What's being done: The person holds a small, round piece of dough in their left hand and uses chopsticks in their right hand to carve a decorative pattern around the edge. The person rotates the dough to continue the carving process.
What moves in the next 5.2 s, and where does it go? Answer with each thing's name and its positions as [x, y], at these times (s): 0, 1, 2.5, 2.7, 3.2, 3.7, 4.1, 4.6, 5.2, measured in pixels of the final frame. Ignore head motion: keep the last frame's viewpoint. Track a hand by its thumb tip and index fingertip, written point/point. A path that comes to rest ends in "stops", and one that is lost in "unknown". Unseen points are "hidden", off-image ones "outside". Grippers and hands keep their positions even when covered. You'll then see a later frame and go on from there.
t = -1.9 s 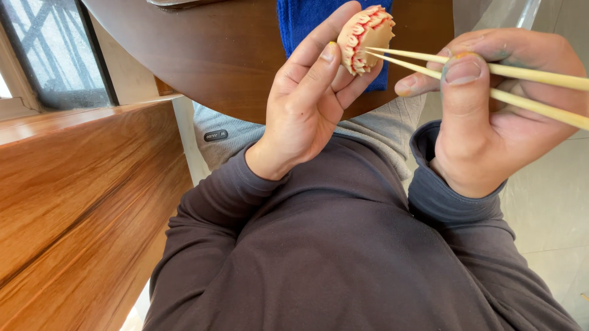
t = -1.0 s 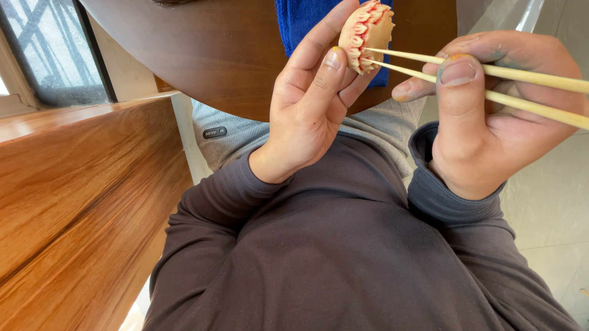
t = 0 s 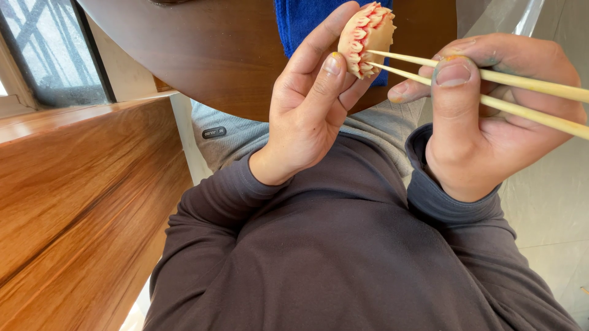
round cream and red carved dough: [366, 40] [371, 46] [378, 55] stops
pair of pointed wooden chopsticks: [482, 87] [489, 91] [488, 108] [486, 106] [484, 112] [485, 113] [487, 113] [492, 115] [500, 119]
left hand: [340, 62]/[348, 11] [341, 68]/[356, 15] [345, 73]/[365, 23] stops
right hand: [456, 54]/[455, 59] [462, 56]/[431, 91] [455, 70]/[454, 81] [451, 68]/[454, 77] [451, 77]/[460, 72] [453, 78]/[458, 75] [454, 82]/[462, 77] [460, 85]/[472, 76] [473, 87]/[480, 80]

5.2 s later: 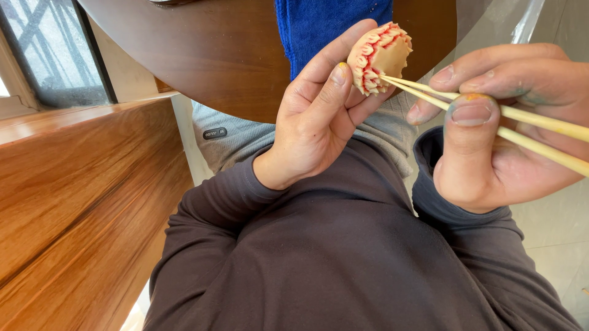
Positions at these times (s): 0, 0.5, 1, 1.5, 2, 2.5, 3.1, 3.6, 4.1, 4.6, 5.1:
round cream and red carved dough: [379, 58] [318, 38] [303, 31] [309, 34] [312, 33] [318, 36] [353, 60] [355, 64] [357, 66] stops
pair of pointed wooden chopsticks: [499, 120] [536, 64] [443, 22] [431, 13] [423, 9] [464, 2] [477, 106] [470, 116] stops
left hand: [344, 73]/[366, 28] [289, 56]/[300, 13] [274, 48]/[284, 7] [282, 50]/[292, 9] [283, 50]/[294, 9] [290, 53]/[300, 11] [326, 78]/[341, 25] [329, 84]/[346, 30] [332, 85]/[348, 32] [331, 87]/[350, 34] [331, 90]/[351, 34]
right hand: [471, 89]/[478, 82] [520, 47]/[514, 41] [412, 16]/[410, 17] outside/[403, 12] outside/[398, 8] outside [465, 98]/[464, 78] [454, 105]/[461, 87] [446, 100]/[449, 85] [448, 99]/[456, 88] [450, 96]/[457, 87]

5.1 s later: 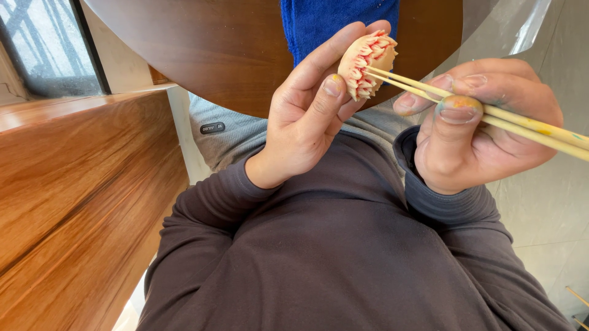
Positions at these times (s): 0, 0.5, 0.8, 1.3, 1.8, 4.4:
round cream and red carved dough: [366, 65] [370, 67] [369, 67] [371, 67] [349, 53] [329, 41]
pair of pointed wooden chopsticks: [482, 113] [487, 116] [493, 117] [488, 113] [517, 108] [510, 2]
left hand: [337, 85]/[359, 29] [340, 87]/[359, 30] [340, 85]/[361, 28] [341, 87]/[361, 30] [321, 73]/[335, 19] [297, 47]/[322, 1]
right hand: [462, 95]/[468, 86] [467, 98]/[475, 87] [476, 98]/[483, 86] [468, 91]/[474, 86] [508, 90]/[504, 83] outside/[475, 6]

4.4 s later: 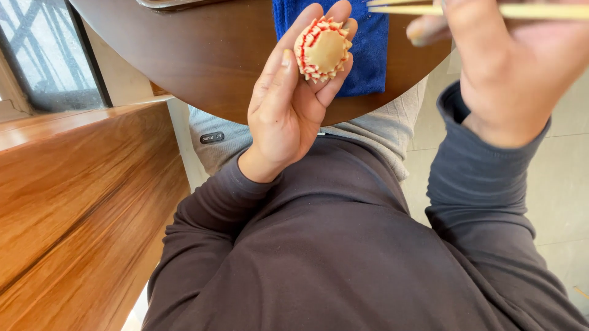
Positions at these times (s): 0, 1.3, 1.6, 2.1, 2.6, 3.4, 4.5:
round cream and red carved dough: [323, 49] [344, 53] [331, 51] [330, 52] [335, 56] [339, 56] [342, 61]
pair of pointed wooden chopsticks: [492, 8] [469, 66] [477, 67] [506, 86] [499, 94] [461, 122] [462, 120]
left hand: [292, 56]/[315, 11] [314, 69]/[334, 9] [301, 68]/[313, 10] [303, 71]/[313, 11] [309, 76]/[320, 15] [313, 77]/[321, 17] [314, 85]/[328, 21]
right hand: outside/[460, 13] [387, 49]/[383, 71] [437, 38]/[422, 53] [489, 47]/[462, 77] [478, 60]/[466, 78] [429, 95]/[430, 89] [432, 87]/[422, 89]

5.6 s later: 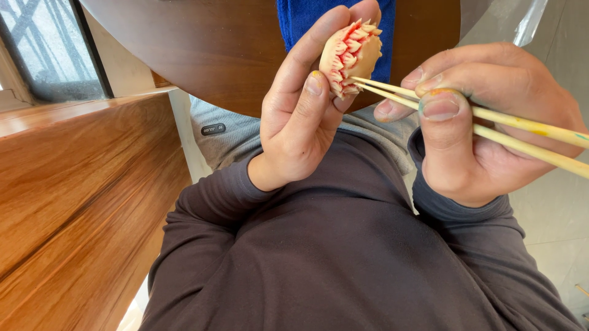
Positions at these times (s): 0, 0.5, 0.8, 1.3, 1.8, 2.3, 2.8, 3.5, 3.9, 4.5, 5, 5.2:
round cream and red carved dough: [350, 58] [353, 58] [354, 59] [356, 58] [354, 57] [355, 58] [350, 51] [315, 33] [298, 31] stops
pair of pointed wooden chopsticks: [474, 120] [475, 122] [473, 123] [472, 127] [471, 126] [486, 128] [513, 121] [434, 20] [426, 15] [421, 4] [441, 4] [442, 5]
left hand: [321, 80]/[340, 15] [322, 79]/[344, 16] [324, 79]/[346, 16] [325, 79]/[345, 16] [326, 75]/[346, 17] [326, 73]/[346, 16] [319, 66]/[338, 8] [279, 39]/outside [261, 36]/[300, 3] [255, 33]/outside [259, 37]/outside [259, 37]/outside
right hand: [441, 86]/[423, 88] [444, 83]/[407, 99] [440, 83]/[414, 104] [439, 89]/[413, 109] [436, 100]/[420, 86] [458, 88]/[442, 86] [523, 84]/[483, 85] [409, 5]/[404, 15] outside/[397, 13] outside/[404, 6] outside/[417, 5] [418, 2]/[409, 6]

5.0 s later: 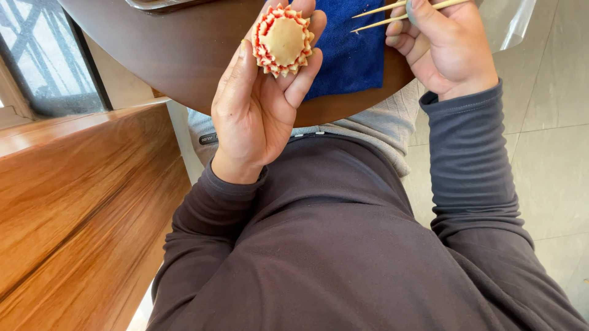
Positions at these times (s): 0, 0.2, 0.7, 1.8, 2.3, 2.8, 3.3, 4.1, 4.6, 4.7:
round cream and red carved dough: [283, 40] [283, 40] [284, 41] [284, 44] [292, 47] [296, 46] [341, 45] [358, 66] stops
pair of pointed wooden chopsticks: [428, 6] [429, 7] [455, 31] [399, 66] [450, 13] [482, 45] [489, 86] [500, 124] [491, 121] [493, 121]
left hand: [248, 46]/[278, 3] [248, 46]/[279, 3] [249, 47]/[280, 3] [250, 51]/[279, 4] [261, 52]/[288, 8] [263, 56]/[288, 4] [305, 52]/outside [329, 80]/[352, 18] stops
right hand: outside/[404, 8] [405, 4]/[397, 8] [430, 25]/[432, 20] [385, 41]/[388, 34] outside [432, 24]/[433, 22] [392, 68]/[393, 65] [499, 110]/[490, 100] [479, 106]/[479, 92] [481, 105]/[480, 92]

